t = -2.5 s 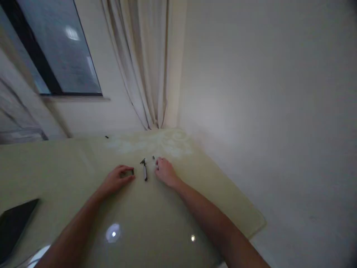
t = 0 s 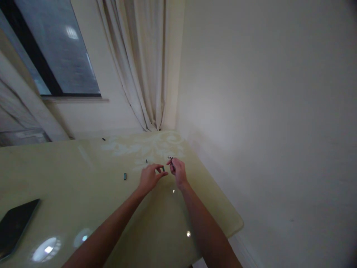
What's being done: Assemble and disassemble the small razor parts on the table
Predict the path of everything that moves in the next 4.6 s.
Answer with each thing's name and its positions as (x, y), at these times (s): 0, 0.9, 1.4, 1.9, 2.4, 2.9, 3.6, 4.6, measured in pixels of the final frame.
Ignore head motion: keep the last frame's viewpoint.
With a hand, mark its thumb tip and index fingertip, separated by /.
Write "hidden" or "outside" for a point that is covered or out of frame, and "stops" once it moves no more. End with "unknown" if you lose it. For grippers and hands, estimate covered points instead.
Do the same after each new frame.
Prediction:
black and silver razor handle: (172, 165) (171, 164) (160, 173) (154, 183) (157, 180) (153, 189) (151, 184) (152, 185)
small razor blade cartridge: (163, 168) (174, 166) (180, 164) stops
small razor blade cartridge: (126, 176) (126, 176) (126, 177) (143, 182) (145, 182) (142, 188) (139, 183) (139, 184)
left hand: (165, 171)/(163, 168) (126, 181)/(122, 173) (130, 179)/(129, 176) (144, 187)/(144, 179) (144, 184)/(147, 183) (144, 186)/(149, 186) (141, 187)/(141, 178) (142, 189)/(142, 180)
right hand: (173, 159)/(168, 165) (172, 160)/(168, 165) (155, 173)/(154, 178) (145, 182)/(145, 187) (146, 184)/(147, 185) (148, 191)/(142, 185) (144, 186)/(142, 187) (144, 187)/(142, 189)

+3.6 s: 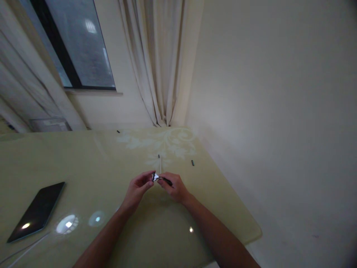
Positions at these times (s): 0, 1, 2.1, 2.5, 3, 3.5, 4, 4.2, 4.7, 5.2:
black and silver razor handle: (164, 179) (165, 181) (165, 180) (164, 180) (199, 158) (201, 162) (201, 164) stops
white toothbrush with dark bristles: (161, 166) (161, 166) (161, 166) (161, 166) (162, 167) (168, 164) (209, 152) (208, 151) (172, 166) (176, 165)
small razor blade cartridge: (192, 162) (192, 162) (192, 162) (192, 162) (192, 162) (192, 162) (192, 162) (191, 163) (162, 170) (167, 175)
small razor blade cartridge: (153, 177) (153, 178) (154, 178) (154, 178) (196, 151) (198, 156) stops
left hand: (154, 182)/(154, 172) (155, 184)/(155, 174) (156, 184)/(156, 174) (156, 183)/(155, 173) (161, 172)/(157, 175) (166, 168)/(163, 176) (191, 164)/(189, 157) (190, 166)/(189, 163) (162, 176)/(158, 167) (167, 180)/(165, 176)
right hand: (157, 181)/(155, 181) (157, 182)/(155, 183) (158, 183)/(155, 185) (157, 182)/(154, 182) (194, 157)/(193, 156) (196, 158)/(196, 161) (203, 152)/(197, 157) (200, 153)/(194, 157) (163, 172)/(163, 179) (167, 171)/(168, 175)

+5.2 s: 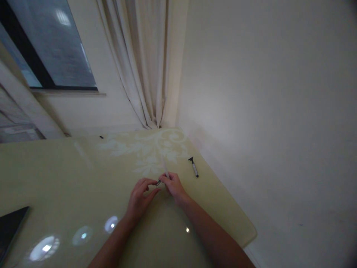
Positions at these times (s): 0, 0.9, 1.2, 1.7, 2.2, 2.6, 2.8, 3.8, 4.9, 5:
white toothbrush with dark bristles: (167, 172) (163, 173) (159, 175) (160, 173) (160, 177) (159, 177) (160, 175) (158, 182) stops
small razor blade cartridge: (158, 183) (144, 178) stops
left hand: (159, 187)/(157, 183) (147, 180)/(144, 174) stops
right hand: (159, 178)/(160, 181) (163, 176)/(159, 172) (161, 178)/(156, 172) (161, 179)/(157, 173) (160, 181)/(158, 176) (159, 180)/(158, 178) stops

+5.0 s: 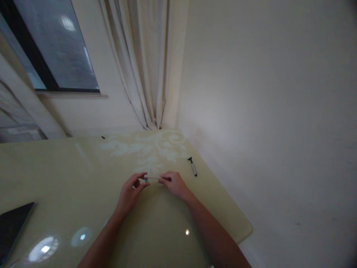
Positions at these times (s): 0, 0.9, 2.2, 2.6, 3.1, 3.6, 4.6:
white toothbrush with dark bristles: (159, 179) (157, 182) (158, 180) (159, 176) (189, 157) (201, 161) (200, 166)
small razor blade cartridge: (146, 179) (145, 177) (145, 178) (146, 178) (158, 177) (184, 166) (185, 176)
left hand: (148, 182)/(146, 173) (147, 181)/(146, 173) (148, 181)/(146, 173) (148, 181)/(147, 173) (159, 180)/(158, 171) (184, 168)/(181, 163) (186, 178)/(181, 174)
right hand: (158, 182)/(156, 179) (157, 182)/(156, 180) (160, 180)/(158, 178) (159, 179)/(158, 178) (186, 158)/(184, 160) (199, 165)/(197, 163) (193, 163)/(194, 164)

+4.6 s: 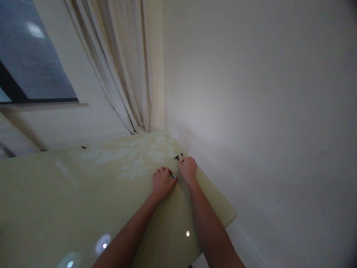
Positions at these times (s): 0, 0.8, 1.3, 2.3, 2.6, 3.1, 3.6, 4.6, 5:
black and silver razor handle: (179, 162) (156, 170) (114, 182) stops
white toothbrush with dark bristles: (184, 157) (184, 157) (184, 157) (126, 175) (126, 176) (126, 180) stops
small razor blade cartridge: (173, 175) (106, 184) (101, 186) stops
small razor blade cartridge: (176, 157) (150, 163) (112, 173) stops
left hand: (175, 177)/(170, 174) (109, 185)/(110, 180) (107, 186)/(108, 182) (107, 185)/(105, 183) (107, 185)/(103, 182) (104, 188)/(98, 197) (106, 187)/(101, 200) (100, 185)/(95, 196) (104, 185)/(102, 187)
right hand: (181, 161)/(183, 162) (159, 170)/(159, 169) (120, 177)/(125, 176) (131, 178)/(129, 175) (130, 179)/(133, 174) (152, 169)/(155, 173) stops

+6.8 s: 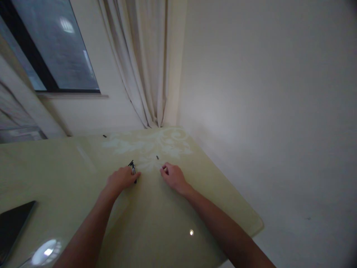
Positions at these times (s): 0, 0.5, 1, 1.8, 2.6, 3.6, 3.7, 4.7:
black and silver razor handle: (134, 172) (137, 165) (174, 168) (171, 176) (176, 174) (192, 160) (187, 162) (175, 170)
white toothbrush with dark bristles: (162, 165) (145, 173) (151, 177) stops
small razor blade cartridge: (122, 174) (122, 174) (122, 174) (122, 174) (122, 174) (122, 174) (122, 174) (165, 171)
small razor blade cartridge: (131, 163) (135, 155) (173, 157) (162, 168) (158, 167) hidden hidden (186, 162)
left hand: (139, 173)/(131, 179) (140, 165)/(135, 173) (170, 176)/(165, 178) (163, 174)/(165, 164) (160, 174)/(160, 163) (149, 172)/(148, 164) (132, 176)/(129, 166) (164, 177)/(167, 165)
right hand: (162, 169)/(162, 171) (144, 174)/(148, 166) (171, 161)/(168, 166) (168, 169)/(166, 181) (171, 166)/(168, 178) (191, 148)/(186, 159) (186, 151)/(181, 162) (165, 172)/(164, 174)

